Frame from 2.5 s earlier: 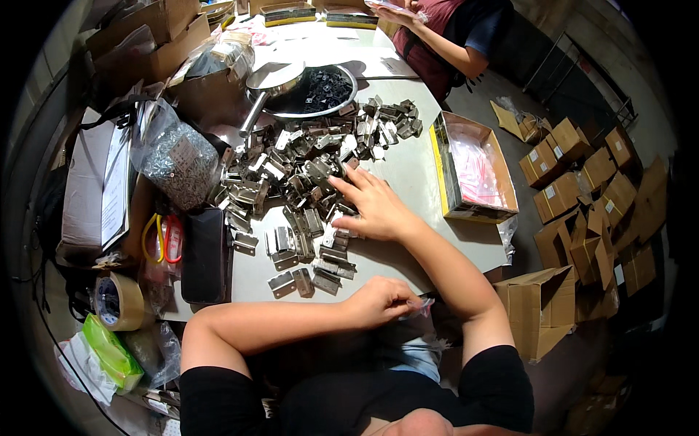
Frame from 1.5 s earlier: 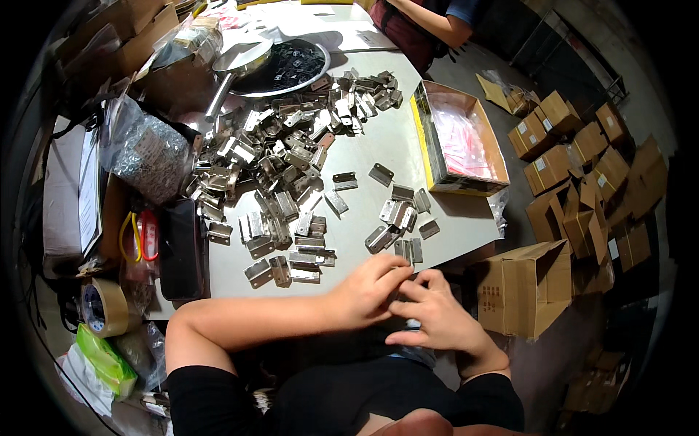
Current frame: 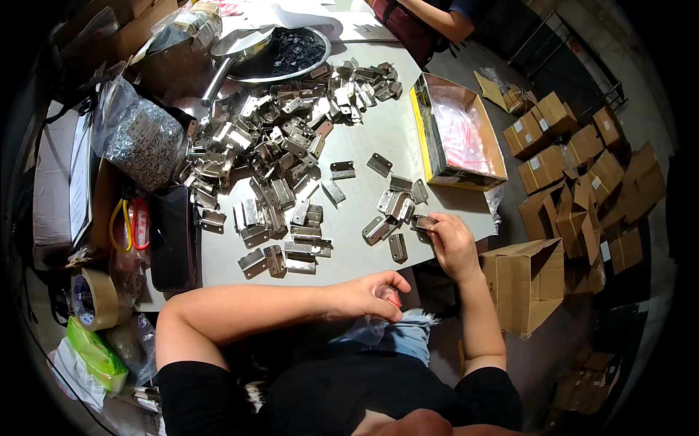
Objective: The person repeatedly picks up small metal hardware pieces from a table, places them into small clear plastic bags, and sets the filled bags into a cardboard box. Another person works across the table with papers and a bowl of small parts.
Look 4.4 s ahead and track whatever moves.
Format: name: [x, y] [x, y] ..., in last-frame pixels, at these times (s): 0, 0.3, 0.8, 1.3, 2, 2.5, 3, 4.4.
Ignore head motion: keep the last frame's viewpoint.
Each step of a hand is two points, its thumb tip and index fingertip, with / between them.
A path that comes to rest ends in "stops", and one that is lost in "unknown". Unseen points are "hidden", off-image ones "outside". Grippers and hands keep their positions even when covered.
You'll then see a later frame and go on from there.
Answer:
small clear plastic bag: [378, 316] [378, 315] [379, 314] [379, 315] [381, 310] [384, 318] [386, 313] [388, 294]
metal hinge: [424, 223] [421, 220] [423, 218] [421, 236] [398, 294] hidden hidden hidden
metal hinge: [398, 249] [398, 249] [398, 249] [398, 249] [398, 249] [395, 269] hidden hidden
left hand: [402, 318]/[409, 293] [402, 318]/[410, 292] [401, 318]/[410, 292] [401, 318]/[410, 292] [400, 318]/[408, 294] [396, 333]/[405, 314] [395, 333]/[406, 312] [401, 314]/[409, 282]
right hand: [433, 233]/[437, 229] [430, 230]/[433, 226] [431, 230]/[436, 224] [433, 243]/[436, 238] [411, 292]/[408, 282] [395, 277]/[389, 253] [380, 240]/[391, 224] [401, 215]/[399, 196]

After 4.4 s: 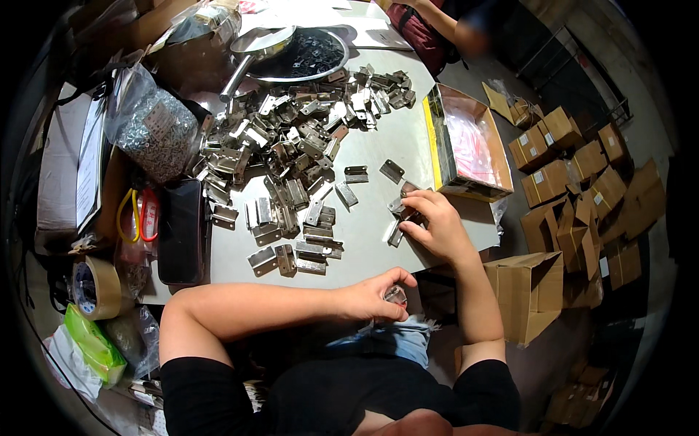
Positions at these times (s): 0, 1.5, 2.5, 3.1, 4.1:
metal hinge: [392, 171] [392, 171] [392, 171] [393, 174] [400, 290]
left hand: [406, 318]/[414, 288] [407, 319]/[415, 288] [405, 332]/[416, 303] [411, 322]/[420, 292] [411, 321]/[417, 273]
right hand: [410, 222]/[409, 202] [441, 238]/[442, 229] [402, 236]/[403, 229] [403, 169]/[409, 164] [406, 293]/[412, 283]

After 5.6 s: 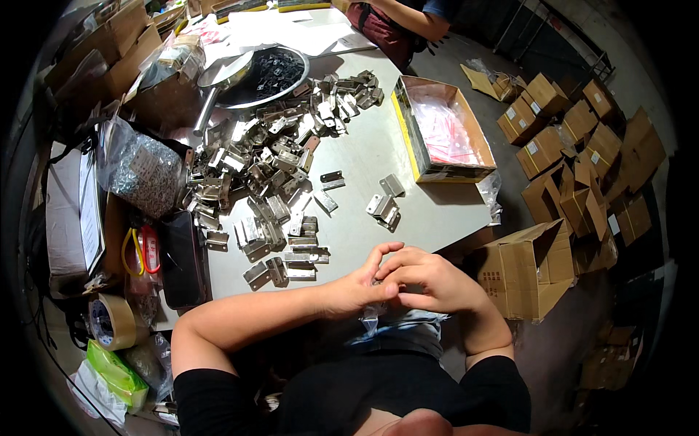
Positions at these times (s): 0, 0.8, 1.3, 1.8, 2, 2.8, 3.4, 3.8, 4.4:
small clear plastic bag: [372, 308] [379, 249] [379, 262] [489, 252] [547, 255] hidden hidden hidden hidden
small clear plastic bag: hidden hidden hidden hidden hidden [466, 141] [428, 264] [401, 257] [394, 278]
left hand: [400, 293]/[400, 243] [386, 258]/[379, 230] [373, 247]/[372, 247] [366, 252]/[367, 250] [372, 255]/[370, 249] [387, 264]/[384, 251] [394, 274]/[391, 255] [379, 258]/[385, 253] [391, 274]/[389, 272]
right hand: [397, 300]/[391, 291] [391, 251]/[391, 242] [383, 252]/[390, 247] [509, 255]/[513, 262] [554, 245]/[557, 252] [459, 143]/[460, 142] [407, 260]/[395, 248] [414, 259]/[403, 255] [414, 285]/[414, 268]

